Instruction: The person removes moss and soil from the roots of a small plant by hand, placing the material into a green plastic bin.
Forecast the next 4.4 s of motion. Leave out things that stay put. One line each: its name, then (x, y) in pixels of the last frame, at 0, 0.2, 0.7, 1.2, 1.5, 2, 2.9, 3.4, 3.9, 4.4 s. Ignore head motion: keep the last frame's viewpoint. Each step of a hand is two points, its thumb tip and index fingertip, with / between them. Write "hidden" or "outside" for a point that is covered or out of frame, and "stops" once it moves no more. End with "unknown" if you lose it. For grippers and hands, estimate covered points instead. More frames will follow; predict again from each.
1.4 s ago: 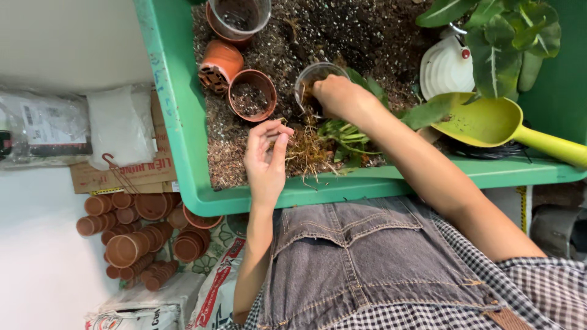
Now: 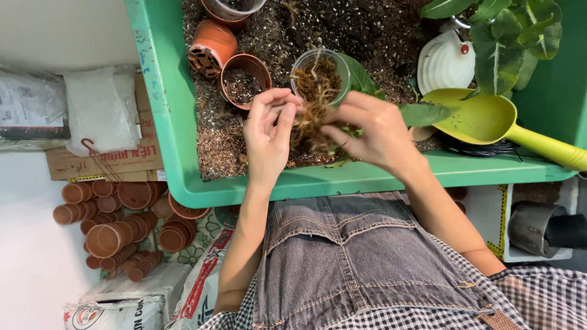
small leafy plant with mossy roots: (328, 130) (354, 109) (381, 106) (378, 100) (370, 104) (370, 108) (359, 106) (353, 109) (349, 108) (355, 113)
left hand: (290, 106)/(286, 92) (286, 91)/(287, 76) (370, 111)/(365, 82) (365, 99)/(359, 84) (366, 111)/(355, 89) (353, 109)/(349, 96) (347, 111)/(344, 97) (349, 115)/(343, 101) (345, 107)/(345, 101) (352, 114)/(349, 111)
right hand: (327, 133)/(327, 119) (362, 104)/(365, 95) (404, 83)/(408, 77) (393, 84)/(399, 71) (380, 97)/(381, 82) (393, 92)/(394, 81) (373, 110)/(371, 99) (358, 122)/(364, 101) (362, 118)/(366, 101) (359, 125)/(369, 102)

